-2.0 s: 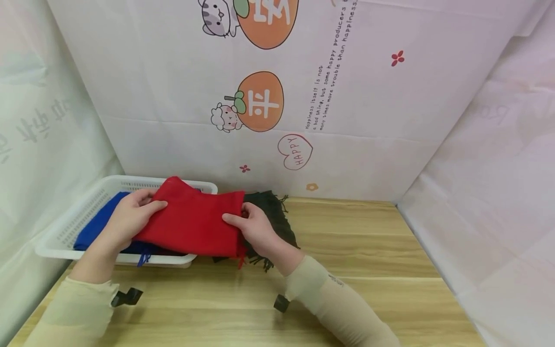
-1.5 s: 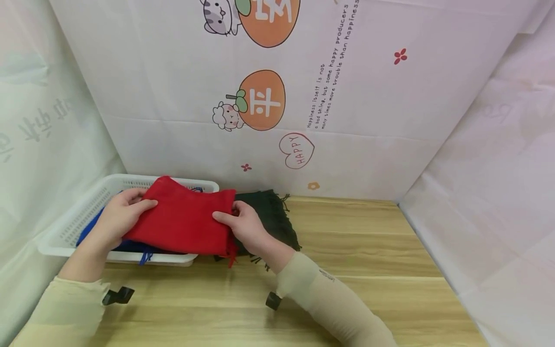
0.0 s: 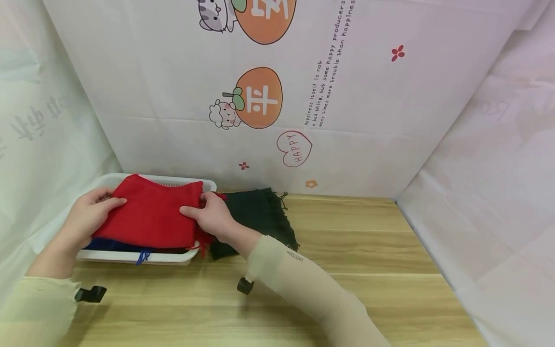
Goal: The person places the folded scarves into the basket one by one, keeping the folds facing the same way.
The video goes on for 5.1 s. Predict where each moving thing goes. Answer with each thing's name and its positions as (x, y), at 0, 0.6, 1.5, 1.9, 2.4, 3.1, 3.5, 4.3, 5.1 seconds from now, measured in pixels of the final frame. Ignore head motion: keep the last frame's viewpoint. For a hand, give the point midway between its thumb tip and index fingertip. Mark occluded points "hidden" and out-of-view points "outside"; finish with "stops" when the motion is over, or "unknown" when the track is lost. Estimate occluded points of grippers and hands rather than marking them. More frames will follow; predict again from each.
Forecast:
folded red scarf: (151, 214) (141, 213) (132, 213) (128, 212) (127, 215) (129, 219) (129, 217) (135, 220) (132, 220)
left hand: (132, 197) (118, 194) (104, 197) (100, 196) (102, 198) (108, 196) (113, 201) (118, 209) (123, 211)
right hand: (192, 207) (182, 206) (173, 204) (170, 203) (170, 204) (171, 203) (172, 202) (170, 209) (170, 217)

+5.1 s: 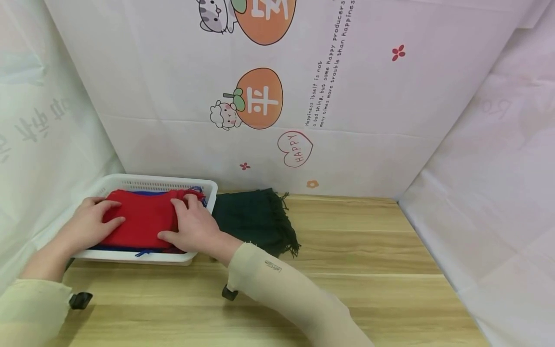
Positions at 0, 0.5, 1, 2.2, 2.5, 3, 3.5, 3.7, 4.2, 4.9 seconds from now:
left hand: (125, 212) (142, 210) (149, 207) (179, 202) (187, 199) (200, 199) (217, 201) (223, 203) (239, 208) (243, 212)
right hand: (172, 217) (182, 216) (193, 211) (232, 209) (240, 209) (256, 204) (269, 204) (272, 204) (277, 204) (276, 205)

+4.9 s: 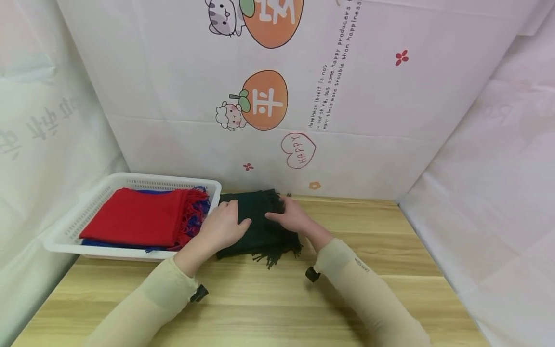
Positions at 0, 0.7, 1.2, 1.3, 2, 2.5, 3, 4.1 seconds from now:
left hand: (247, 212) (252, 214) (250, 220) (250, 221) (252, 224) (253, 226) (249, 221) (244, 225)
right hand: (279, 206) (280, 205) (276, 213) (276, 213) (275, 212) (279, 217) (287, 219) (294, 224)

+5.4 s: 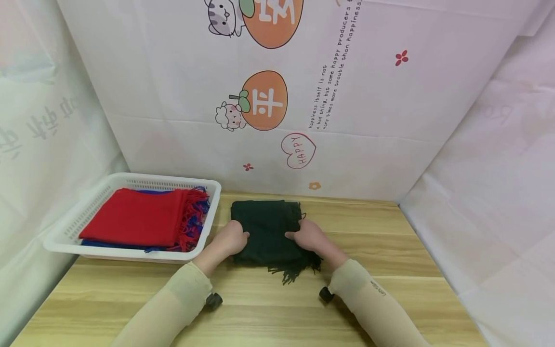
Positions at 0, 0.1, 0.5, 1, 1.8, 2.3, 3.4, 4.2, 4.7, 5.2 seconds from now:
folded dark green scarf: (268, 233) (268, 233) (268, 234) (269, 235) (270, 235) (270, 233) (266, 226) (254, 218) (241, 214) (227, 211)
left hand: (250, 235) (249, 232) (246, 225) (247, 225) (248, 224) (249, 221) (245, 210) (229, 200) (218, 198) (204, 195)

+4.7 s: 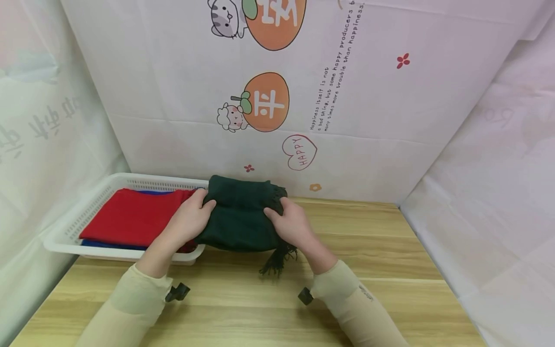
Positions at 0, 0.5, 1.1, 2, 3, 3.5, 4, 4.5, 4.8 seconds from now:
folded dark green scarf: (242, 215) (228, 212) (212, 209) (187, 207) (161, 207) (154, 206) (142, 203) (135, 204) (135, 210)
left hand: (219, 199) (205, 195) (185, 192) (159, 190) (133, 188) (125, 187) (113, 185) (104, 186) (104, 191)

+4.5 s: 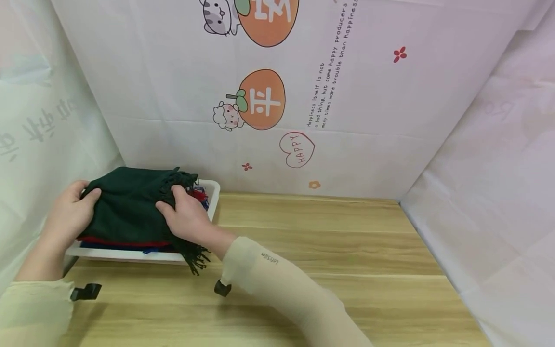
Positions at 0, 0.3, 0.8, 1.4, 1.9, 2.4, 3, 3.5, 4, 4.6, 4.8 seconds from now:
folded dark green scarf: (132, 205) (132, 211) (136, 216) (139, 217) (143, 217) (145, 218) (150, 218) (153, 219) stops
left hand: (101, 187) (101, 192) (105, 197) (110, 195) (124, 196) (140, 200) (147, 204) (147, 206) unknown
right hand: (170, 194) (171, 198) (174, 202) (179, 205) (180, 202) (159, 205) (164, 212) (166, 218) (167, 223) (172, 224) (175, 223)

